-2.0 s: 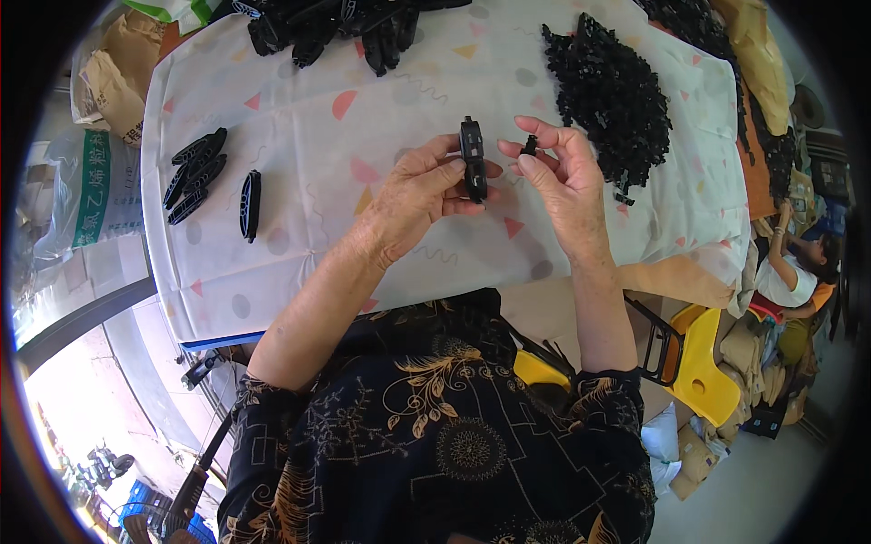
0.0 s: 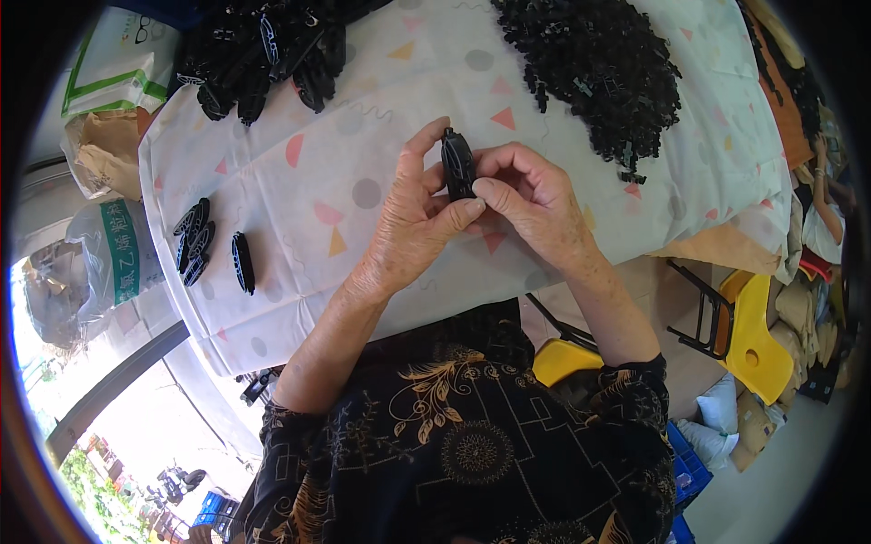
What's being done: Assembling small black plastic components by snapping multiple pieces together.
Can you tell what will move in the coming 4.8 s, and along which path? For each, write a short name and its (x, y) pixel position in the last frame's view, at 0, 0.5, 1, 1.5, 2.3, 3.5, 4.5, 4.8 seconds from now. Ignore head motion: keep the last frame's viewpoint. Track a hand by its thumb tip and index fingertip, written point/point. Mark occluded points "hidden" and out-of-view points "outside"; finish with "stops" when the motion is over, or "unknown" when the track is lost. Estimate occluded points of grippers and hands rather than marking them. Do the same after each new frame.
black oval plastic clip body: (457, 166) (462, 175) (464, 176) (471, 175) (294, 257) stops
black oval plastic clip body: hidden hidden hidden hidden hidden (398, 155) (406, 218) (406, 214)
left hand: (479, 203)/(444, 125) (482, 214)/(444, 126) (484, 215)/(449, 131) (480, 218)/(463, 141) (291, 145)/(289, 115) (425, 189)/(397, 158) (425, 255)/(409, 181) (422, 251)/(411, 181)
right hand: (481, 184)/(479, 171) (493, 182)/(491, 190) (486, 182)/(485, 187) (463, 201)/(453, 174) (539, 112)/(546, 105) (447, 182)/(440, 166) (427, 237)/(424, 234) (434, 223)/(431, 219)

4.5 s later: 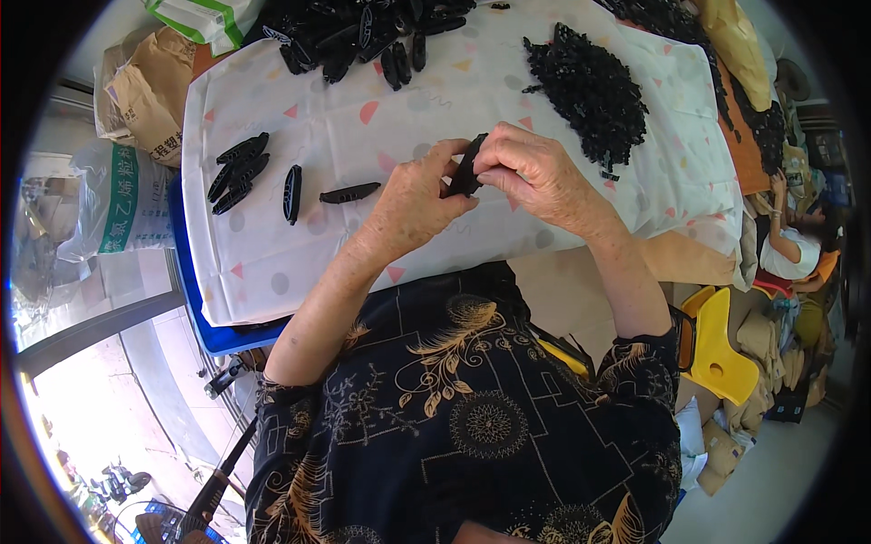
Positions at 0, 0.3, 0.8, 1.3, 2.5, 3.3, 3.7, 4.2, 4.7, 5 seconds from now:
black oval plastic clip body: (467, 166) (464, 165) (464, 143) (462, 144) (328, 133) stops
black oval plastic clip body: (391, 69) (391, 69) (391, 69) (391, 69) (390, 83) (483, 159) (497, 164) (502, 192) (502, 207) (496, 178)
small black plastic insert: hidden hidden hidden hidden (519, 94) (529, 146) (524, 160) hidden hidden hidden
left hand: (469, 202)/(464, 148) (468, 198)/(463, 150) (471, 170)/(458, 143) (472, 168)/(464, 113) (370, 89)/(390, 76) (472, 144)/(476, 146) (482, 149)/(496, 155) (495, 200)/(512, 173) (499, 204)/(519, 187) (500, 192)/(505, 167)
right hand: (484, 177)/(486, 172) (487, 171)/(489, 165) (476, 153)/(480, 130) (457, 152)/(450, 139) (521, 98)/(521, 83) (537, 156)/(541, 150) (533, 172)/(537, 167) (515, 169)/(508, 166) (513, 193)/(505, 185) (511, 179)/(504, 161)

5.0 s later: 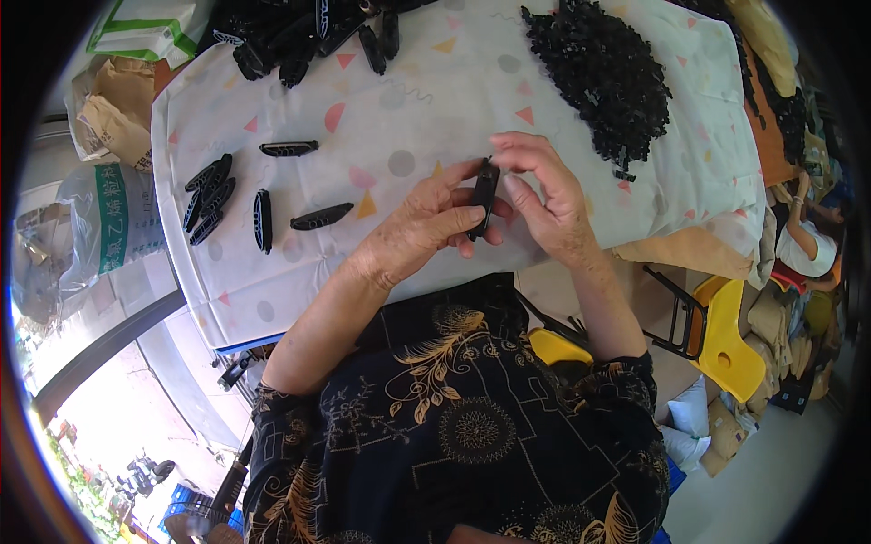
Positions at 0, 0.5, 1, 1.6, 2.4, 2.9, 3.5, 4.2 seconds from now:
black oval plastic clip body: (482, 199) (486, 153) (384, 177) (321, 199) stops
black oval plastic clip body: (372, 49) (372, 49) (372, 49) (368, 52) (472, 183) (477, 166) (472, 174) (503, 163)
small black plastic insert: (625, 175) (625, 175) (629, 184) (564, 155) (505, 158) (492, 167) hidden hidden
left hand: (487, 212)/(497, 172) (476, 192)/(480, 126) (363, 202)/(384, 156) (350, 59)/(370, 47) (461, 165)/(483, 150) (470, 168)/(482, 140) (466, 174)/(473, 139) (503, 201)/(513, 133)
right hand: (503, 189)/(494, 170) (472, 174)/(464, 149) (628, 186)/(637, 171) (584, 167)/(589, 162) (520, 176)/(524, 171) (499, 178)/(500, 175) (486, 180)/(492, 172) (500, 185)/(496, 160)

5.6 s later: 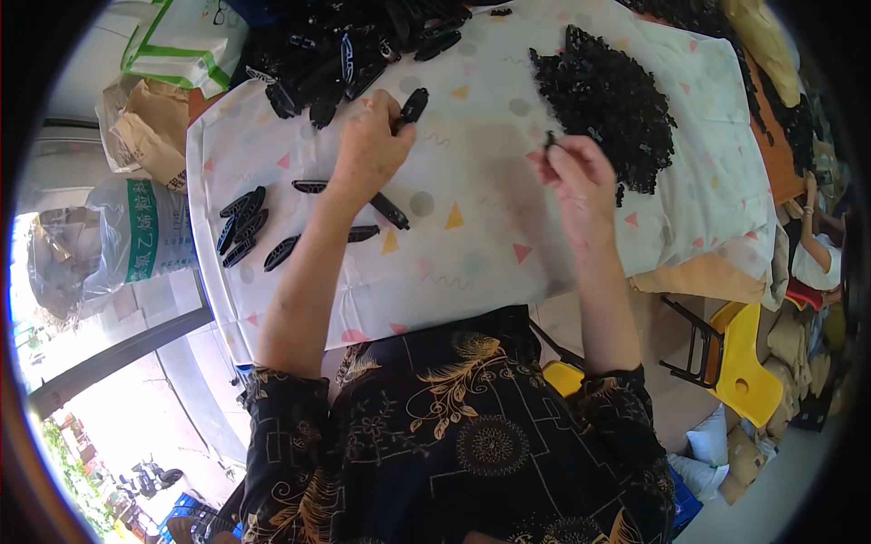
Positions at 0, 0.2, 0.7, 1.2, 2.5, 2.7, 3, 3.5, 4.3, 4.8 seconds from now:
black oval plastic clip body: (411, 109) (430, 153) (439, 194) (438, 190) (443, 179) stops
black oval plastic clip body: (437, 46) (437, 46) (437, 46) (437, 46) (444, 41) (455, 59) (432, 99) (414, 151) (438, 188) (453, 220)
small black plastic insert: (550, 141) (488, 147) hidden hidden hidden hidden hidden hidden hidden hidden
small black plastic insert: hidden hidden hidden hidden hidden hidden hidden (502, 56) (469, 153) hidden
left hand: (411, 132)/(395, 118) (441, 167)/(424, 148) (459, 218)/(444, 172) (448, 213)/(440, 171) (434, 65)/(437, 52) (437, 72)/(441, 63) (432, 115)/(420, 106) (405, 144)/(414, 143) (427, 174)/(440, 173) (452, 193)/(464, 190)
right hand: (555, 152)/(555, 147) (499, 152)/(496, 147) (464, 204)/(462, 197) (456, 196)/(449, 170) (535, 71)/(538, 61) (533, 68)/(536, 56) (526, 52)/(538, 43) (508, 57)/(512, 54) (478, 153)/(484, 154) (481, 211)/(482, 204)

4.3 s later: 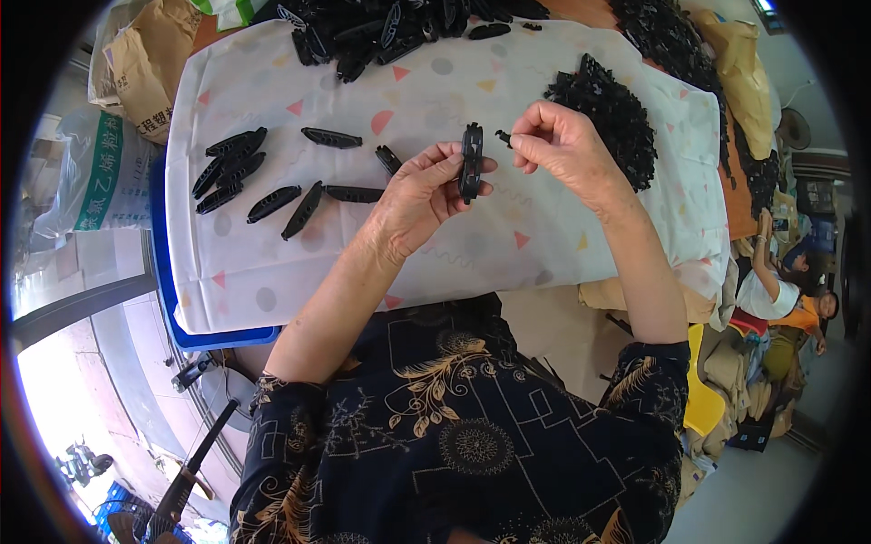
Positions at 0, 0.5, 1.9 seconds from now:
black oval plastic clip body: (471, 162) (484, 195) (547, 73)
left hand: (455, 149)/(467, 151) (476, 172)/(484, 173) (506, 137)/(511, 86)
right hand: (514, 139)/(517, 142) (505, 193)/(508, 186) (510, 118)/(500, 103)

